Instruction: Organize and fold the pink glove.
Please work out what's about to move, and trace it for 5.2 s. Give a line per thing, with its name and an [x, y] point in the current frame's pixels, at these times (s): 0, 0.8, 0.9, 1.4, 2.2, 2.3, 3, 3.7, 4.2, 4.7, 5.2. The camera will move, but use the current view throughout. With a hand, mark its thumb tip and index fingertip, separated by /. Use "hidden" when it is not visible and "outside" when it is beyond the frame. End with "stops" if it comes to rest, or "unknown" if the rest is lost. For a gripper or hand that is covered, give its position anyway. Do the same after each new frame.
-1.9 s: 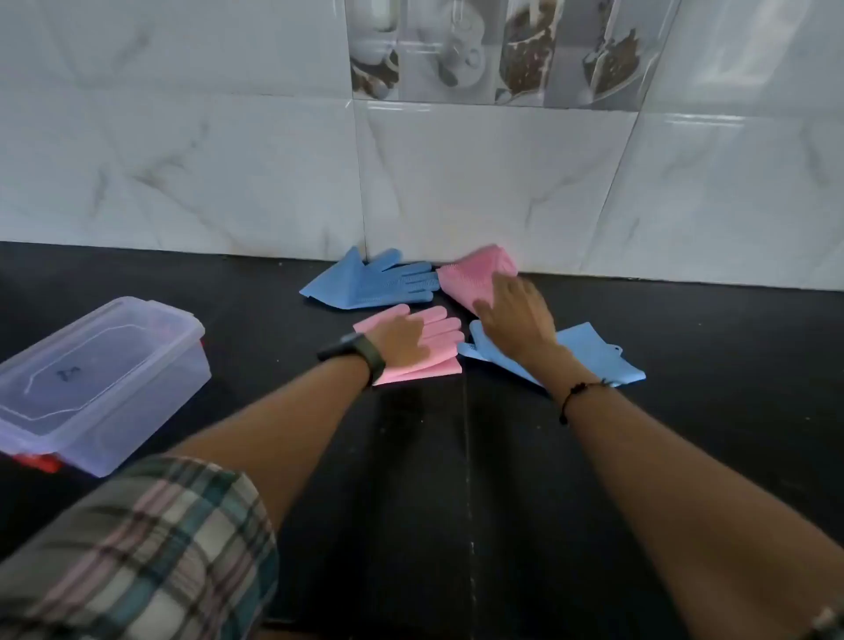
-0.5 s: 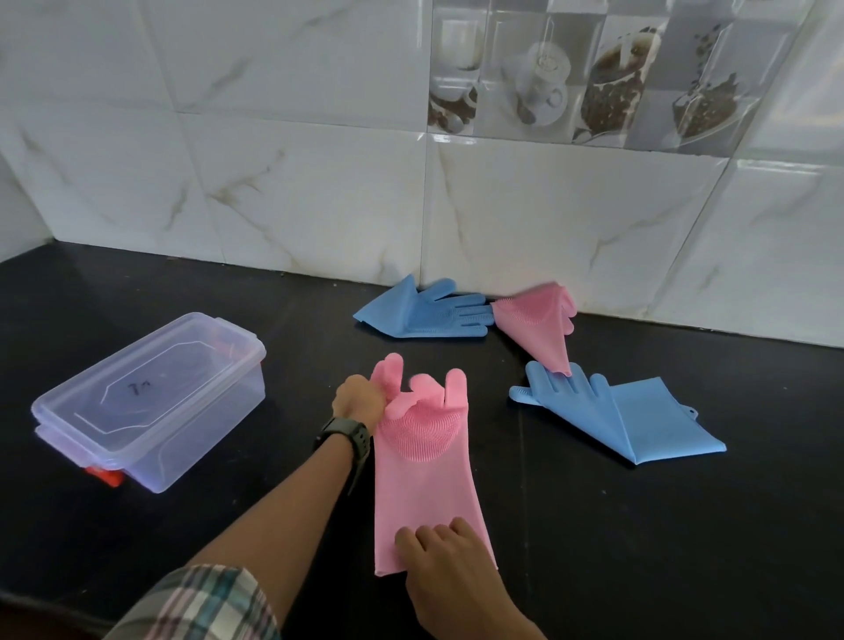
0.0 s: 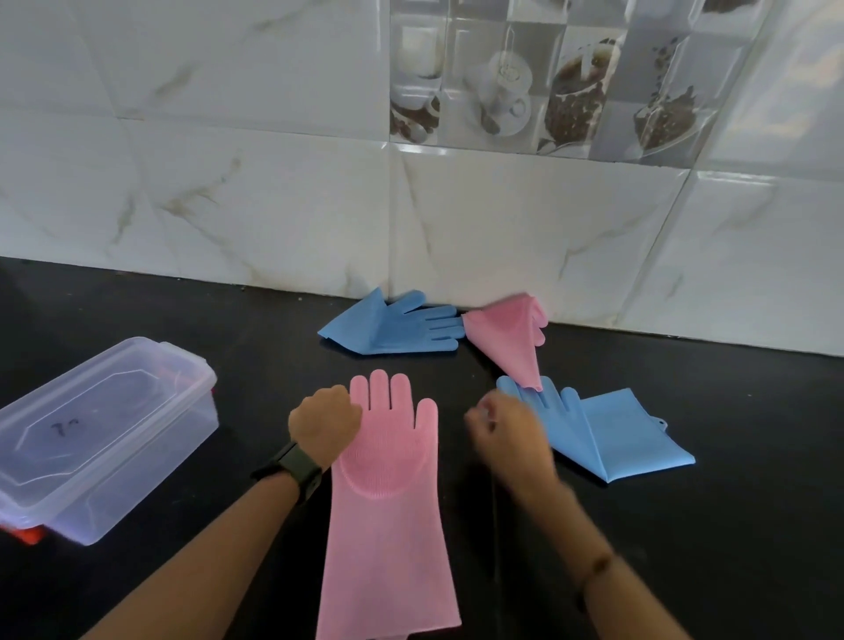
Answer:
pink rubber glove: [386, 508] [390, 543] [390, 543] [390, 543] hidden hidden hidden hidden [371, 529] [375, 486] [379, 486]
pink rubber glove: [509, 334] [464, 442] [465, 427] [415, 449] [378, 497] [378, 497] [379, 505] [378, 508] [370, 450] [374, 416] [377, 414]
left hand: [349, 398]/[341, 411] [493, 413]/[448, 352] [453, 425]/[456, 368] [374, 387]/[385, 391] [360, 401]/[359, 408] [364, 398]/[361, 401] [328, 541]/[330, 510] unknown
right hand: [468, 412]/[474, 414] [445, 457]/[431, 435] [432, 495]/[424, 484] [362, 525]/[364, 479] [330, 539]/[347, 542] [378, 500]/[395, 500] [429, 549]/[430, 537] outside/[424, 632] [416, 473]/[409, 488] [425, 468]/[426, 437] [456, 514]/[419, 478]

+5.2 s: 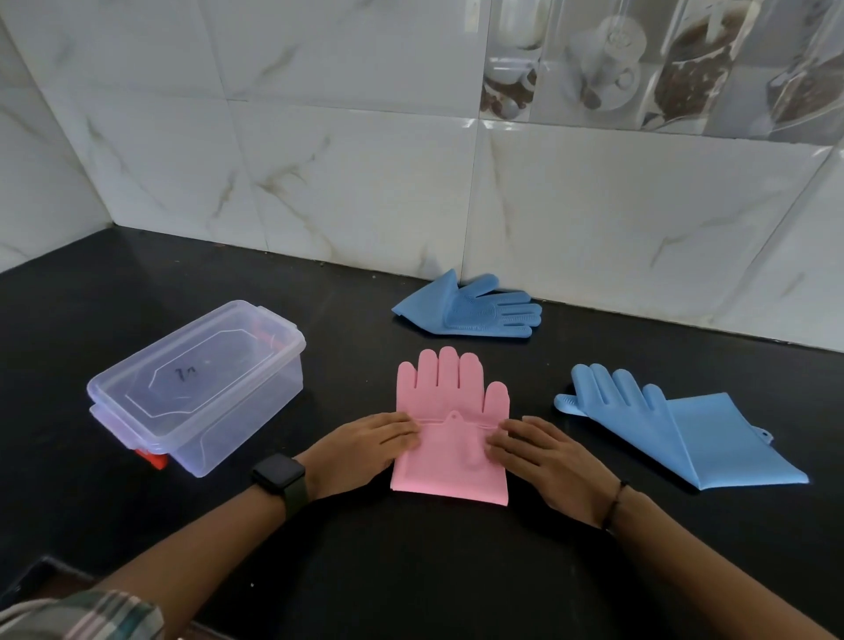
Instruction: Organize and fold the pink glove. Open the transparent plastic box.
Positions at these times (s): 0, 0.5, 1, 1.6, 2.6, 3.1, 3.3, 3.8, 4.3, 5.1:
pink rubber glove: [451, 462] [453, 425] [456, 422] [755, 523] hidden hidden outside stops
transparent plastic box: [208, 401] [208, 401] [208, 401] [208, 401] [226, 396] [334, 359] [421, 378] [416, 406] [414, 410] [419, 415]
transparent plastic lid: [198, 367] [198, 367] [198, 367] [198, 367] [200, 365] [325, 325] [417, 338] [416, 369] [413, 377] [419, 371]
left hand: [395, 459]/[425, 433] [407, 417]/[419, 421] [430, 390]/[396, 404] [613, 433]/[596, 439] [108, 423]/[105, 434] [239, 348]/[228, 355] [334, 341]/[321, 352] [338, 347]/[326, 363] [347, 362]/[340, 366] [343, 368]/[331, 367]
right hand: [526, 500]/[490, 459] [499, 421]/[494, 429] [490, 390]/[504, 427] [688, 469]/[687, 477] [260, 321]/[276, 329] [392, 301]/[400, 311] [483, 323]/[503, 322] [490, 369]/[510, 380] [482, 371]/[504, 376] [482, 376]/[507, 375]

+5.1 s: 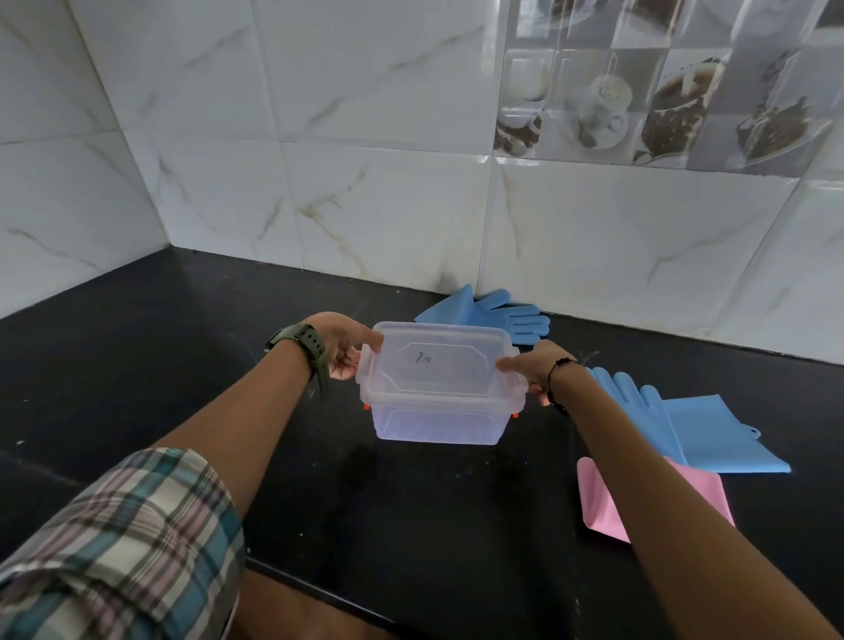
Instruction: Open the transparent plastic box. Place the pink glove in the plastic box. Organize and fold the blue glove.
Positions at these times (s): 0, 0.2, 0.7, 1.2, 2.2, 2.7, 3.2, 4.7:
pink rubber glove: [655, 501] [655, 501] [655, 501] [655, 501] [668, 487] [443, 358] [446, 382] [446, 382]
blue rubber glove: [682, 426] [682, 426] [682, 426] [682, 426] [682, 426] [682, 426] [682, 426] [613, 448]
transparent plastic lid: [440, 364] [440, 370] [433, 362] [425, 488] [417, 469] stops
left hand: [376, 361]/[366, 359] [376, 367]/[369, 365] [355, 355]/[355, 350] [360, 441]/[362, 413] [614, 466]/[595, 452] [404, 357]/[400, 350] [433, 331]/[432, 333] [581, 408]/[572, 389]
right hand: [495, 369]/[515, 369] [493, 371]/[512, 363] [506, 394]/[510, 377] [502, 475]/[499, 449] [680, 497]/[665, 491] [470, 365]/[474, 353] [477, 347]/[480, 352] [654, 427]/[654, 408]

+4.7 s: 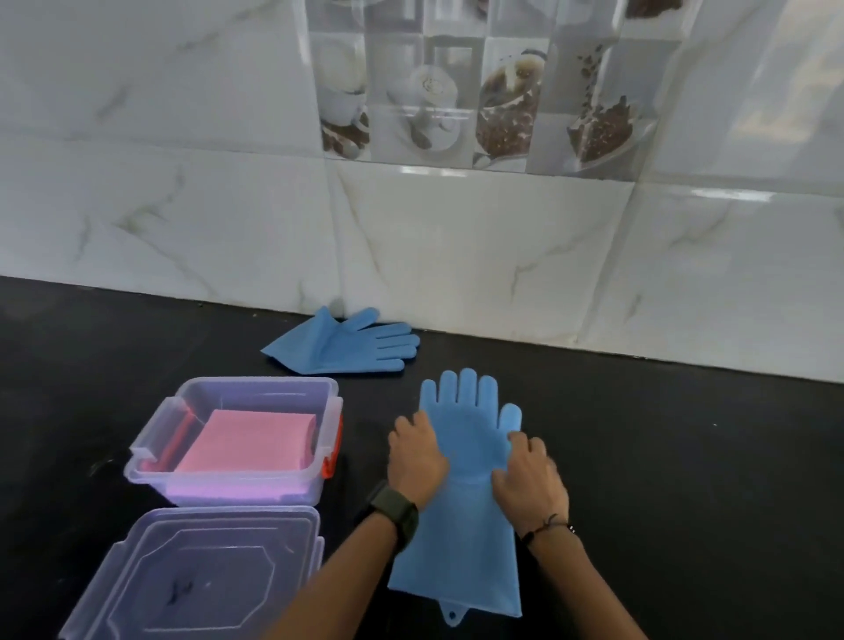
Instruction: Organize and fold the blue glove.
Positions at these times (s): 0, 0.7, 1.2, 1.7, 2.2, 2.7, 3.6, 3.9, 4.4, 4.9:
blue rubber glove: [466, 491] [462, 475] [462, 475] [462, 475] hidden hidden [475, 530] [475, 506] [475, 507] [470, 431]
blue rubber glove: [340, 346] [348, 351] [478, 331] [469, 457] [463, 488] [458, 503] [469, 460] [467, 434] [466, 433] hidden
left hand: [428, 450]/[423, 425] [390, 380]/[374, 342] [466, 296]/[468, 308] [453, 420]/[453, 416] [441, 445]/[429, 427] [408, 520]/[421, 475] [437, 462]/[426, 459] [436, 493]/[422, 438] [426, 505]/[445, 477] [425, 413]/[435, 431]
right hand: [501, 467]/[505, 442] [410, 361]/[404, 360] [489, 361]/[507, 351] [487, 486]/[478, 477] [480, 524]/[495, 494] [508, 561]/[505, 496] [524, 491]/[524, 461] [522, 506]/[525, 448] [558, 539]/[508, 498] [499, 426]/[511, 442]

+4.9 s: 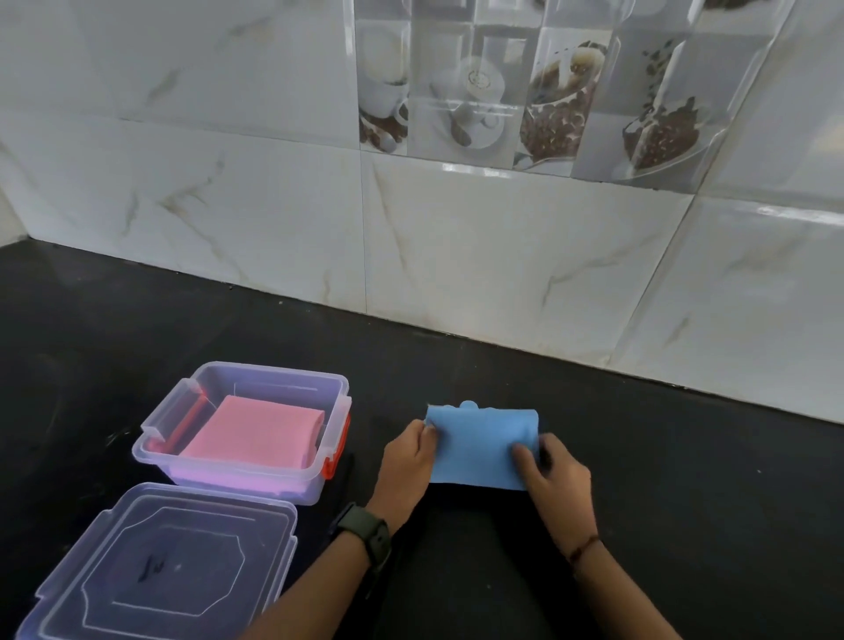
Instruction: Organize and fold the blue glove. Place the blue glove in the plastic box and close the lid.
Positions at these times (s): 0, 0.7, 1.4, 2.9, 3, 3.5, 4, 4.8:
pink rubber glove: [256, 434] [256, 434] [256, 434] [256, 434] [256, 434] [256, 434] [256, 434] [443, 445]
blue rubber glove: [481, 447] [476, 448] [281, 402] [223, 424] [223, 424] [223, 424] [223, 424] [446, 393]
transparent plastic box: [247, 434] [247, 434] [247, 434] [247, 434] [247, 434] [247, 434] [247, 450] [449, 419]
transparent plastic lid: [165, 567] [165, 567] [165, 567] [171, 581] [163, 571] [240, 398] [249, 414] [457, 383]
left hand: [435, 423]/[443, 443] [459, 425]/[442, 435] [252, 380]/[251, 382] [77, 592]/[112, 561] [73, 558]/[93, 548] [182, 378]/[183, 391] [172, 401]/[186, 412] [396, 349]/[385, 376]
right hand: [512, 446]/[523, 465] [494, 440]/[516, 448] [321, 409]/[323, 406] [304, 611]/[288, 572] [302, 590]/[286, 568] [339, 384]/[338, 411] [347, 404]/[351, 423] [552, 391]/[548, 409]

